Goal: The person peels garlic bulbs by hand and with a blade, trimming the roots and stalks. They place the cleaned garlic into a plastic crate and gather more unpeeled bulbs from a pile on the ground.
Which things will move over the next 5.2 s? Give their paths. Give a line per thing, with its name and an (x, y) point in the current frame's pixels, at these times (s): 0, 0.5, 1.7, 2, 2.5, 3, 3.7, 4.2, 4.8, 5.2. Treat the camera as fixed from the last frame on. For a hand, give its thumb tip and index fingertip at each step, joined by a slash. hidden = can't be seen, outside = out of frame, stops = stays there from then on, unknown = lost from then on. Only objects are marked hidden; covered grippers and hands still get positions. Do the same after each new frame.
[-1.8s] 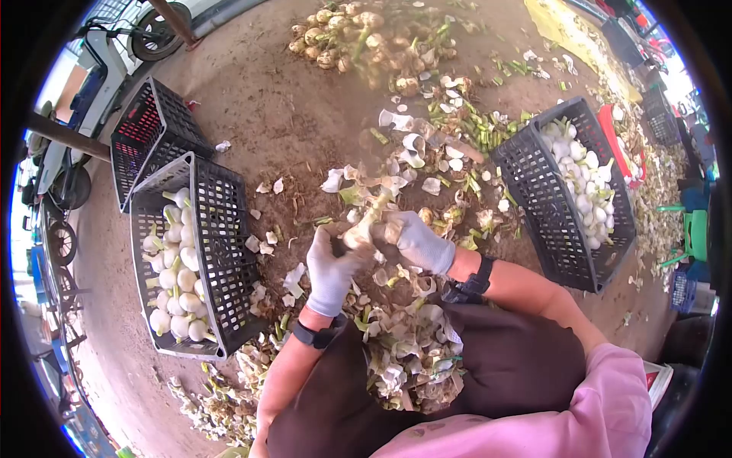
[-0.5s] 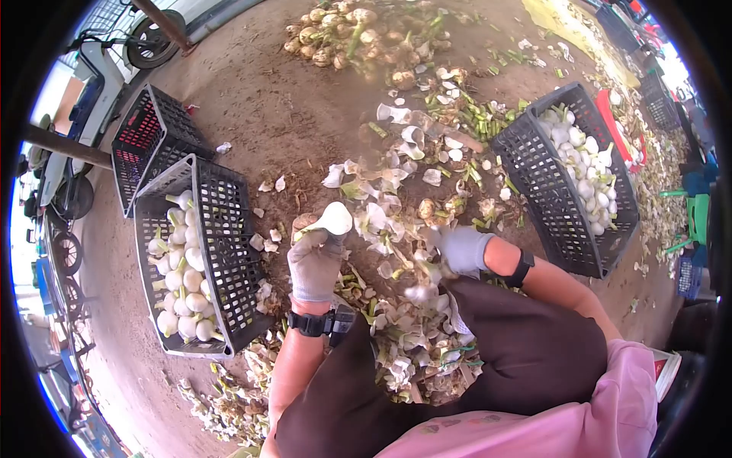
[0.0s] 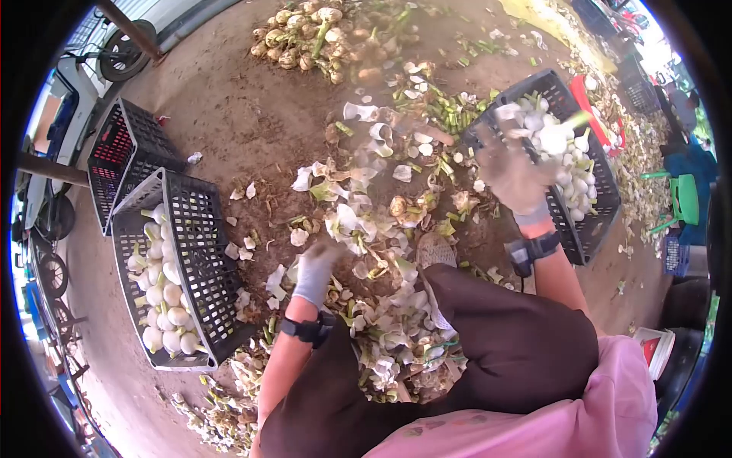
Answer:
garlic bulb with short green stalk: (427, 199) (427, 199) (339, 228) (340, 229) (332, 228) (364, 235) (422, 168) hidden hidden hidden
small garlic bulb: (400, 207) (400, 207) (400, 207) (400, 207) (400, 207) (400, 207) (400, 207) (386, 205) (340, 228) (341, 230)
left hand: (337, 244)/(339, 247) (366, 246)/(354, 208) (351, 249)/(331, 218) (349, 244)/(331, 222) (340, 237)/(350, 223) (349, 246)/(358, 240) (332, 225)/(315, 199) (342, 243)/(325, 208) (342, 245)/(330, 213) (346, 244)/(332, 217)
right hand: (518, 156)/(486, 129) (432, 184)/(418, 165) (361, 221)/(351, 224) (359, 220)/(356, 223) (356, 226)/(346, 222) (373, 186)/(359, 178) (423, 194)/(401, 152) (392, 208)/(380, 194) (347, 213)/(336, 215) (354, 222)/(351, 226)

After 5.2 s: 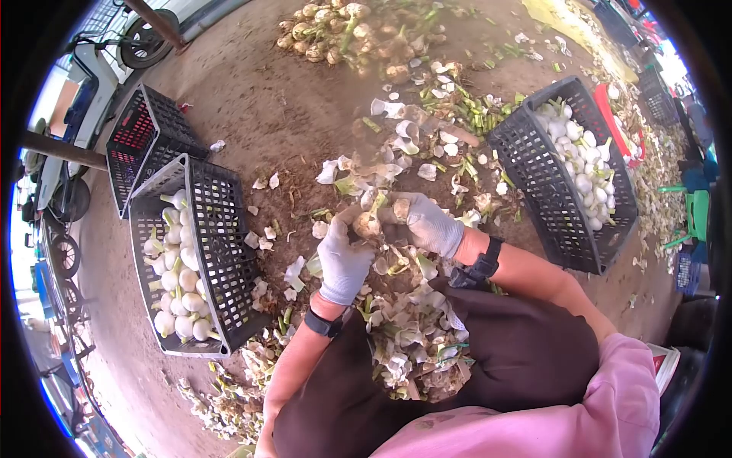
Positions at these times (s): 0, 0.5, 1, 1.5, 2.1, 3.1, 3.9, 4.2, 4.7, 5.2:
small garlic bulb: (367, 224) (358, 226) (383, 224) (369, 213) hidden hidden hidden hidden hidden hidden
cleaver with wooden handle: (435, 124) (435, 124) (435, 124) (435, 124) (435, 124) (435, 124) (435, 124) (435, 124) (430, 123) (436, 142)
left hand: (371, 238)/(359, 211) (359, 226)/(368, 217) (364, 244)/(378, 231) (356, 228)/(348, 220) (332, 226)/(302, 194) (300, 160)/(282, 127) (295, 145)/(272, 132) (298, 145)/(272, 133) (295, 141)/(274, 131) (399, 239)/(402, 220)
right hand: (381, 217)/(377, 220) (383, 217)/(372, 215) (401, 183)/(382, 178) (419, 239)/(409, 181) (454, 127)/(449, 99) (434, 179)/(422, 155) (355, 15)/(362, 19) (339, 70)/(332, 59) (430, 129)/(430, 111) (457, 162)/(459, 157)

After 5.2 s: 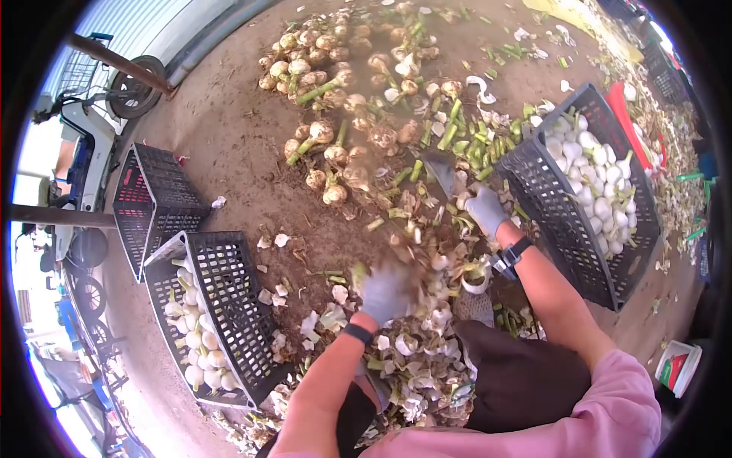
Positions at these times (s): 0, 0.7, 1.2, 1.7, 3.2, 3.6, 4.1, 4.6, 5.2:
cleaver with wooden handle: (441, 173) (463, 196) (405, 219) (381, 247) (441, 192) (377, 252) (438, 200) (441, 194) (446, 187)
unpeeled garlic bulb: (335, 195) (335, 187) (365, 212) (381, 224) (435, 256) stops
unpeeled garlic bulb: (335, 156) (335, 156) (335, 156) (335, 156) (351, 196) (387, 212) (411, 254) (396, 232) (436, 199)
unpeeled garlic bulb: (316, 179) (316, 179) (316, 179) (316, 179) (316, 179) (316, 179) (316, 179) (316, 179) (336, 193)
left hand: (405, 297)/(408, 274) (374, 193)/(350, 188) (379, 233)/(357, 188) (391, 229)/(384, 208) (362, 210)/(350, 179) (385, 201)/(399, 192) (432, 267)/(430, 226) (423, 253)/(406, 211) (343, 201)/(331, 179)
right hand: (463, 202)/(466, 194) (459, 219)/(461, 219) (431, 234)/(437, 222) (413, 248)/(414, 235) (438, 227)/(441, 222) (417, 237)/(418, 223) (458, 219)/(462, 214) (448, 225)/(451, 216) (447, 218)/(449, 208)

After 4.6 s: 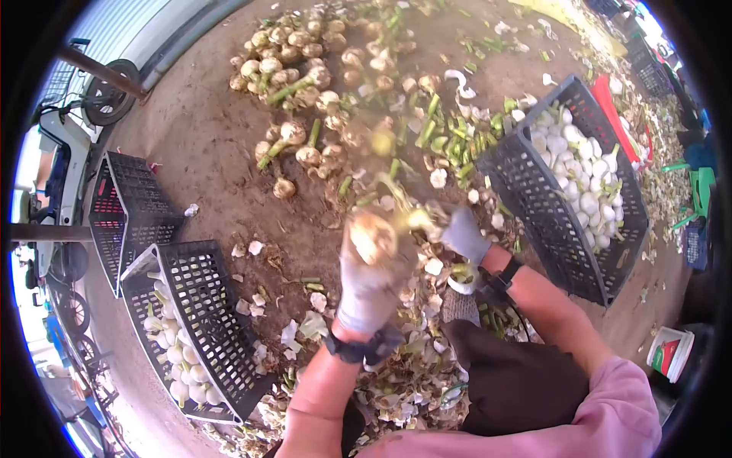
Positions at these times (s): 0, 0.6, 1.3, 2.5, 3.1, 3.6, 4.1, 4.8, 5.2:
cleaver with wooden handle: (419, 192) (421, 182) (364, 251) (434, 185) (374, 230) (374, 259) (434, 196) (440, 189) (369, 243)
unpeeled garlic bulb: (373, 237) (416, 200) stops
unpeeled garlic bulb: (284, 188) (308, 195) (380, 216) (440, 251) (440, 251) (440, 251) (440, 251) (440, 251) hidden
unpeeled garlic bulb: (333, 153) (333, 153) (333, 153) (339, 181) (373, 204) (387, 214) (388, 219) (354, 303) (354, 303)
garlic bulb with green stalk: (308, 156) (308, 156) (308, 156) (308, 156) (308, 156) (308, 156) (308, 156) (298, 194) (374, 206)
left hand: (402, 262)/(382, 217) (316, 205)/(304, 182) (400, 228)/(387, 201) (355, 188)/(333, 167) (381, 219)/(380, 194) (409, 226)/(387, 197) (397, 232)/(375, 188) (313, 198)/(293, 182) (395, 211)/(379, 189)
right hand: (428, 226)/(431, 216) (427, 219)/(429, 208) (410, 236)/(413, 224) (434, 215)/(438, 201) (406, 220)/(404, 202) (420, 238)/(418, 227) (440, 215)/(443, 199) (445, 213)/(442, 195) (415, 229)/(412, 218)

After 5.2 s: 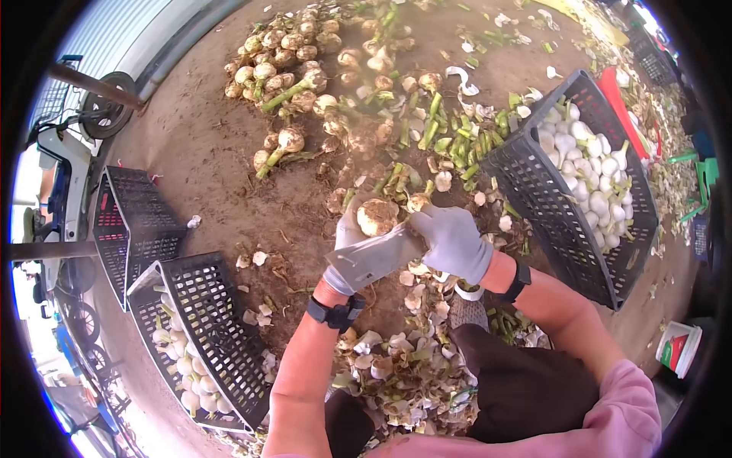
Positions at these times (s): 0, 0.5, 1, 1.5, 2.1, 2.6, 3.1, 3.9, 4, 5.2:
cleaver with wooden handle: (372, 256) (441, 199) (461, 193) (407, 194) (440, 195) (461, 196) (443, 179) (441, 189) (441, 191) (370, 239)
garlic bulb with green stalk: (376, 216) (410, 246) (419, 263) (419, 263) (419, 263) (419, 263) (419, 263) (419, 263) (419, 263) hidden
unpeeled garlic bulb: hidden hidden hidden (371, 176) (399, 214) (446, 263) (446, 263) (446, 263) (446, 263) hidden
garlic bulb with dry stalk: hidden hidden hidden hidden hidden hidden (352, 175) (400, 221) (385, 208) hidden
large unpeeled garlic bulb: hidden hidden hidden hidden hidden hidden (338, 123) (338, 123) (338, 123) (382, 196)
left hand: (398, 222)/(380, 199) (433, 259)/(416, 209) (403, 188)/(371, 161) (394, 182)/(375, 159) (396, 226)/(384, 180) (400, 229)/(401, 188) (370, 183)/(368, 165) (404, 232)/(397, 191) (398, 221)/(384, 188) (412, 214)/(392, 176)
right hand: (419, 240)/(415, 230) (460, 227)/(458, 207) (461, 224)/(460, 212) (439, 208)/(439, 197) (450, 216)/(450, 204) (461, 221)/(459, 203) (448, 211)/(445, 196) (458, 212)/(453, 194) (454, 226)/(449, 207) (418, 226)/(418, 215)

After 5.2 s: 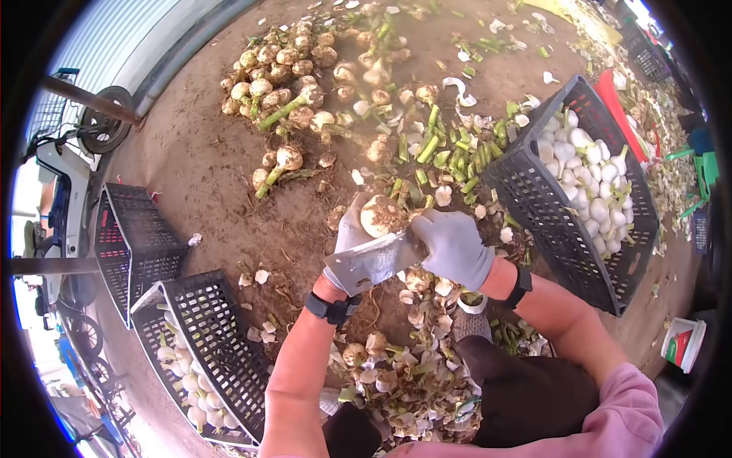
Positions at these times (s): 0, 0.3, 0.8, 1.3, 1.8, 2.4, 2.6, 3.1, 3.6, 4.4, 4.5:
cleaver with wooden handle: (372, 260) (372, 266) (444, 209) (446, 204) (452, 187) (379, 265) (378, 267) (436, 205) (443, 220) (439, 184) (433, 188)
large unpeeled garlic bulb: (382, 216) (385, 227) (407, 290) (389, 258) (431, 266) hidden hidden hidden hidden hidden hidden
large garlic bulb with thick stalk: (379, 150) (379, 150) (379, 150) (379, 150) (373, 150) (394, 217) (391, 225) (394, 240) (351, 231) (370, 301) (370, 301)
garlic bulb with long green stalk: (289, 158) (289, 158) (289, 158) (289, 158) (289, 158) (289, 158) (289, 158) (289, 158) (289, 158) (334, 195) (343, 207)
left hand: (413, 235)/(392, 197) (401, 234)/(391, 206) (428, 315)/(425, 259) (429, 293)/(402, 226) (378, 170)/(364, 140) (399, 213)/(407, 194) (383, 218)/(404, 208) (417, 258)/(376, 201) (374, 253)/(352, 221) (344, 209)/(329, 178) (351, 223)/(338, 191)
right hand: (420, 246)/(419, 235) (420, 250)/(422, 242) (451, 231)/(450, 222) (453, 245)/(449, 228) (457, 225)/(457, 209) (423, 246)/(429, 239) (424, 249)/(428, 241) (456, 239)/(455, 223) (434, 245)/(432, 232) (437, 221)/(440, 211) (431, 224)/(435, 212)

